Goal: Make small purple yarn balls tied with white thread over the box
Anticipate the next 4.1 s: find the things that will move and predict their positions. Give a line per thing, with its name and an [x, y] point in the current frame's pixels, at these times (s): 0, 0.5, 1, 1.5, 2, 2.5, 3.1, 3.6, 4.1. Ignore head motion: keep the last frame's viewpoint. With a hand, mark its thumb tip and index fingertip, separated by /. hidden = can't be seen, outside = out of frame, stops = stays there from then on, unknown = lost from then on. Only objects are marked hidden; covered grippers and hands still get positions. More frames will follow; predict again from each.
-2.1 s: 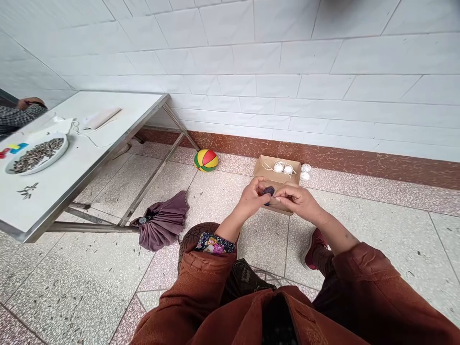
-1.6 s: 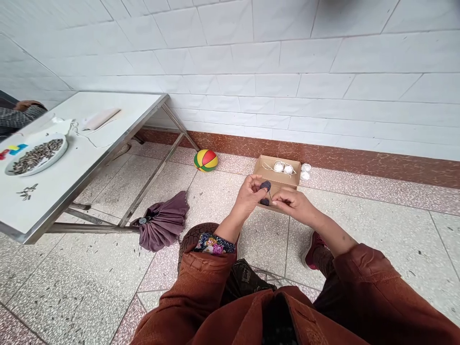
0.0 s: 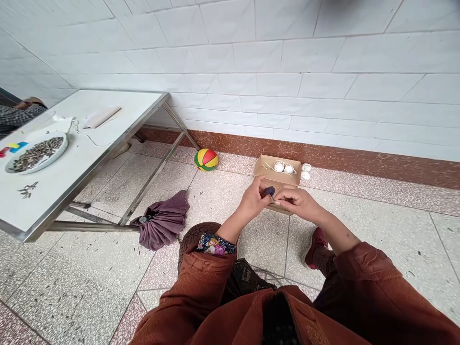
small purple yarn ball: [269, 192] [276, 192] [275, 192] [269, 187] [280, 200] [279, 195] [269, 186] [275, 188] [282, 198]
left hand: [273, 198]/[270, 178] [278, 197]/[280, 184] [281, 198]/[280, 187] [273, 188]/[270, 182] [285, 203]/[281, 196] [280, 199]/[282, 183] [275, 193]/[268, 179] [278, 195]/[273, 183] [284, 204]/[280, 189]
right hand: [276, 201]/[276, 204] [281, 191]/[278, 192] [283, 194]/[281, 198] [282, 195]/[282, 197] [282, 190]/[283, 192] [281, 187]/[280, 190] [277, 200]/[275, 203] [277, 193]/[276, 197] [283, 189]/[281, 192]

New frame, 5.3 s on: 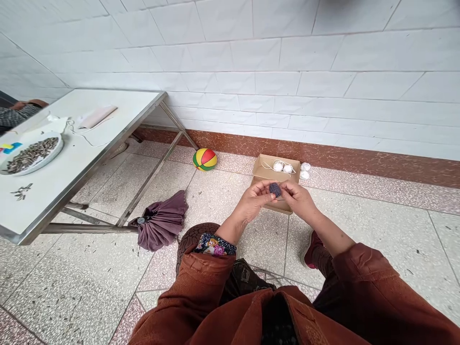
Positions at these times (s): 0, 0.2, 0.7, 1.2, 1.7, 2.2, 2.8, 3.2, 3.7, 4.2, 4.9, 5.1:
small purple yarn ball: [275, 190] [268, 186] [277, 192] [271, 189] [275, 190] [273, 188] [277, 189] [277, 188] [284, 193] [289, 194] [294, 198] [282, 189]
left hand: [277, 197]/[276, 183] [272, 191]/[270, 180] [280, 200]/[279, 184] [276, 197]/[272, 183] [280, 198]/[276, 182] [278, 195]/[277, 183] [281, 194]/[275, 186] [279, 188]/[274, 185] [290, 195]/[281, 191] [297, 200]/[288, 194] [299, 202]/[291, 191] [288, 192]/[281, 186]
right hand: [279, 191]/[278, 195] [273, 202]/[272, 204] [280, 188]/[279, 191] [276, 197]/[274, 199] [281, 191]/[278, 191] [277, 189]/[277, 193] [281, 184]/[283, 195] [283, 192]/[284, 188] [293, 194]/[288, 194] [295, 196]/[290, 196] [293, 190]/[294, 193] [292, 193]/[289, 195]

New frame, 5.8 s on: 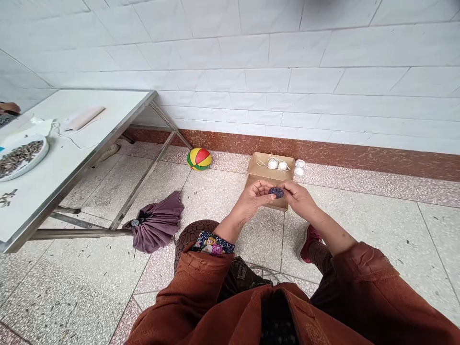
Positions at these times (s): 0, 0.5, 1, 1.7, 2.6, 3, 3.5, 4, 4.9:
small purple yarn ball: [276, 193] [267, 187] [271, 188] [273, 185] [272, 201] [255, 195] [250, 206] [257, 230] [273, 245]
left hand: [277, 198]/[271, 188] [272, 193]/[266, 185] [274, 192]/[266, 184] [278, 190]/[270, 182] [278, 207]/[269, 200] [257, 201]/[252, 189] [247, 212]/[240, 193] [256, 237]/[255, 210] [277, 255]/[272, 237]
right hand: [279, 189]/[276, 193] [274, 202]/[270, 205] [273, 198]/[270, 200] [276, 198]/[272, 202] [275, 195]/[275, 200] [259, 208]/[258, 211] [250, 201]/[249, 204] [257, 224]/[254, 224] [274, 273]/[270, 272]

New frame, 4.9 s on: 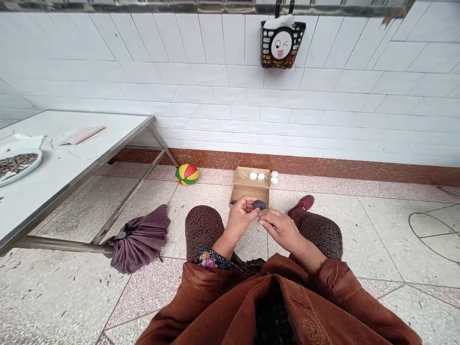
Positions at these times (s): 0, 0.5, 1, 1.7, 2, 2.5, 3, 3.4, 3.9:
small purple yarn ball: [259, 205] [265, 213] [261, 207] [271, 215] [266, 210] [265, 214] [266, 210] [258, 207] [259, 212]
left hand: [262, 210]/[258, 202] [265, 216]/[263, 207] [264, 211]/[261, 204] [272, 217]/[267, 210] [269, 214]/[263, 207] [265, 218]/[259, 204] [267, 218]/[261, 198] [259, 212]/[252, 196] [259, 219]/[254, 199]
right hand: [261, 220]/[259, 224] [265, 210]/[264, 213] [266, 222]/[261, 224] [271, 214]/[269, 217] [269, 224]/[265, 225] [264, 206]/[263, 210] [269, 216]/[266, 218] [260, 216]/[259, 220] [259, 212]/[258, 217]

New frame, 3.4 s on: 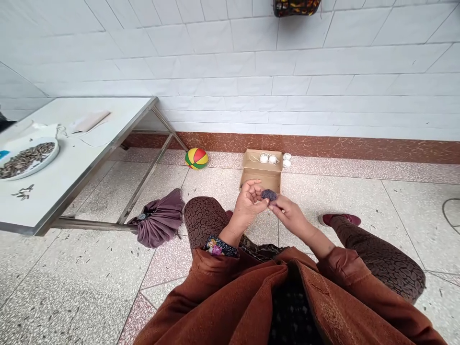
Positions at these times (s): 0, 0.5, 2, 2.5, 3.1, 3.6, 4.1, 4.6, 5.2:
small purple yarn ball: [269, 196] [270, 201] [266, 199] [271, 207] [264, 199] [265, 193] [270, 200] [273, 205] [272, 205]
left hand: [270, 201]/[262, 183] [270, 208]/[264, 187] [268, 203]/[266, 194] [272, 213]/[270, 196] [269, 204]/[263, 197] [269, 199]/[261, 192] [272, 208]/[263, 199] [274, 213]/[267, 203] [272, 213]/[266, 202]
right hand: [271, 205]/[269, 209] [269, 201]/[269, 205] [268, 209]/[269, 215] [273, 197]/[271, 201] [268, 211]/[267, 214] [269, 204]/[267, 208] [270, 200]/[269, 205] [273, 194]/[272, 198] [273, 193]/[272, 198]

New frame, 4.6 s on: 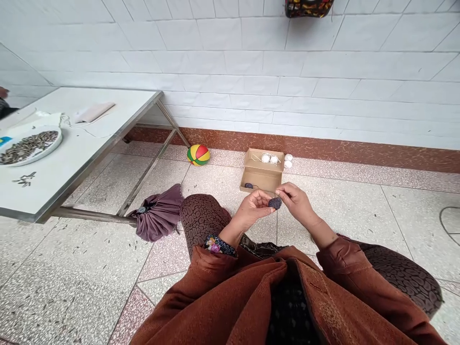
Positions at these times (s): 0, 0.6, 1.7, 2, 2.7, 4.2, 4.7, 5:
small purple yarn ball: [275, 203] [274, 203] [270, 199] [272, 198] [274, 202] [277, 213] [269, 204] [278, 215]
left hand: [276, 211]/[269, 201] [274, 211]/[268, 200] [274, 207]/[270, 190] [274, 206]/[273, 191] [275, 210]/[275, 193] [279, 219]/[281, 201] [273, 208]/[272, 199] [280, 221]/[280, 197]
right hand: [276, 192]/[274, 196] [275, 191]/[274, 196] [276, 204]/[273, 206] [274, 205]/[273, 210] [277, 203]/[276, 208] [277, 203]/[274, 205] [274, 219]/[272, 221] [278, 203]/[276, 207]

